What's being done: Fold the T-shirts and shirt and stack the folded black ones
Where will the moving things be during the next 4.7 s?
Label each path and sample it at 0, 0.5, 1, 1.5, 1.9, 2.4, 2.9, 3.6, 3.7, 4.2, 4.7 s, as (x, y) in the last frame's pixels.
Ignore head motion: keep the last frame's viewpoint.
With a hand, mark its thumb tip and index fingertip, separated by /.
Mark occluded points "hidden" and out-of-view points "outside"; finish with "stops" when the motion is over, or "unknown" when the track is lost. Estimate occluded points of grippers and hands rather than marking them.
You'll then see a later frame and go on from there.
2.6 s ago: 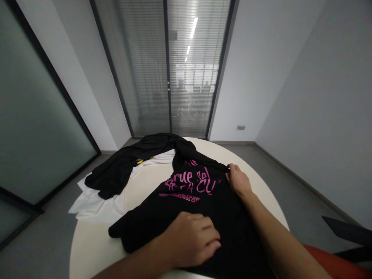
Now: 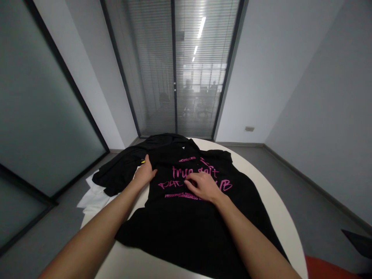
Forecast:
black T-shirt with pink lettering: (193, 205) (188, 201) (190, 197) (190, 197) (191, 197) (189, 197) (188, 199) (188, 198) (188, 199) (188, 201) (187, 202)
left hand: (155, 169)/(147, 154) (149, 152)/(148, 143) (160, 169)/(150, 154) (159, 182)/(156, 163) (158, 175)/(157, 173) (158, 175)/(157, 175) (150, 177)/(148, 175) (141, 169)/(141, 168) (143, 171)/(143, 170) (144, 182)/(145, 175) (140, 183)/(141, 172)
right hand: (186, 182)/(187, 182) (184, 192)/(181, 181) (192, 182)/(192, 182) (177, 207)/(180, 200) (169, 213)/(169, 207) (162, 217)/(164, 213) (144, 268)/(146, 248) (172, 258)/(159, 233) (172, 252)/(162, 232) (183, 260)/(168, 243) (167, 268)/(170, 250)

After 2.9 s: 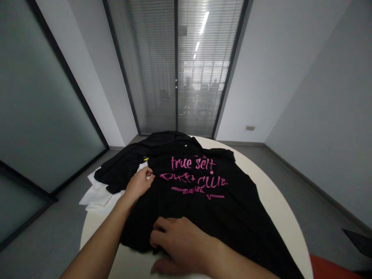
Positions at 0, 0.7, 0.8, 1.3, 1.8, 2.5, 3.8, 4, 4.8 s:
black T-shirt with pink lettering: (194, 198) (194, 197) (194, 198) (194, 200) (192, 201) (193, 199) (190, 208) (190, 207) (189, 202)
left hand: (154, 175)/(152, 173) (145, 167)/(145, 166) (147, 169)/(147, 168) (148, 180)/(148, 173) (144, 181)/(145, 170) (162, 178)/(161, 177) (155, 159)/(149, 153) (156, 160)/(153, 151) (152, 152)/(148, 149)
right hand: (153, 267)/(154, 248) (180, 257)/(166, 232) (180, 251)/(169, 231) (192, 260)/(175, 243) (175, 267)/(177, 249) (194, 260)/(185, 244) (229, 163)/(233, 159) (233, 167)/(232, 163) (221, 162)/(220, 155)

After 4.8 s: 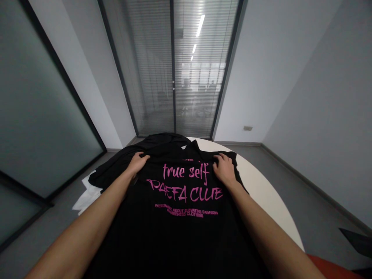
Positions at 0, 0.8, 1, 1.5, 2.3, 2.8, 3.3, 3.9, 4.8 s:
black T-shirt with pink lettering: (185, 205) (184, 203) (183, 203) (184, 204) (184, 202) (184, 201) (184, 200) (184, 197) (184, 201)
left hand: (148, 155)/(144, 151) (143, 156)/(142, 153) (139, 155)/(140, 151) (141, 161)/(142, 163) (138, 172)/(138, 157) (166, 164)/(165, 156) (161, 149)/(161, 150) (133, 124)/(135, 123) (174, 167)/(173, 166)
right hand: (216, 163)/(216, 156) (211, 164)/(210, 159) (212, 164)/(211, 159) (220, 165)/(220, 165) (218, 165)/(219, 164) (209, 156)/(212, 154) (201, 149)/(200, 151) unknown

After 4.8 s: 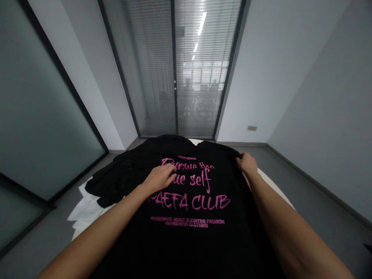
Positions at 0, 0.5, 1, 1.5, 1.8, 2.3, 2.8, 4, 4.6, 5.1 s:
left hand: (174, 174)/(174, 173) outside/(214, 268) outside outside (212, 248)/(215, 229) (203, 212)/(204, 193) unknown
right hand: (236, 159)/(239, 156) (238, 165)/(243, 164) (244, 166)/(246, 163) (244, 173)/(242, 163) (243, 168)/(249, 161) (247, 160)/(257, 158) unknown

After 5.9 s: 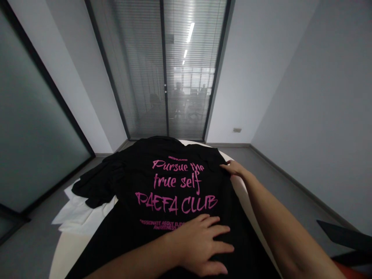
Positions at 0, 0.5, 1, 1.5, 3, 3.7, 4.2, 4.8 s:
black T-shirt with pink lettering: (176, 208) (176, 209) (176, 210) (177, 209) (170, 209) (168, 211) (163, 212) (164, 210)
left hand: (227, 273)/(233, 247) outside outside (210, 261)/(215, 225) (187, 213)/(188, 194) (183, 207)/(196, 191) (179, 212)/(192, 215) outside
right hand: (220, 165)/(225, 165) (225, 171)/(226, 173) (223, 167)/(226, 172) (223, 167)/(226, 168) (185, 175)/(191, 178) (205, 227)/(213, 217) (193, 201)/(194, 212) (198, 183)/(196, 184)

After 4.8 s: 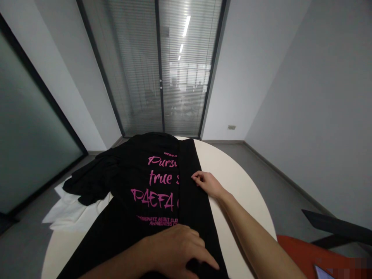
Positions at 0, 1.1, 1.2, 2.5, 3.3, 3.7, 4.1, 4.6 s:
left hand: outside/(214, 270) outside/(219, 254) outside/(222, 253) (184, 212)/(185, 190) (122, 153)/(120, 150) (117, 147)/(116, 146) unknown
right hand: (193, 178)/(192, 179) (200, 172)/(203, 175) (200, 172)/(203, 175) (201, 169)/(198, 167) stops

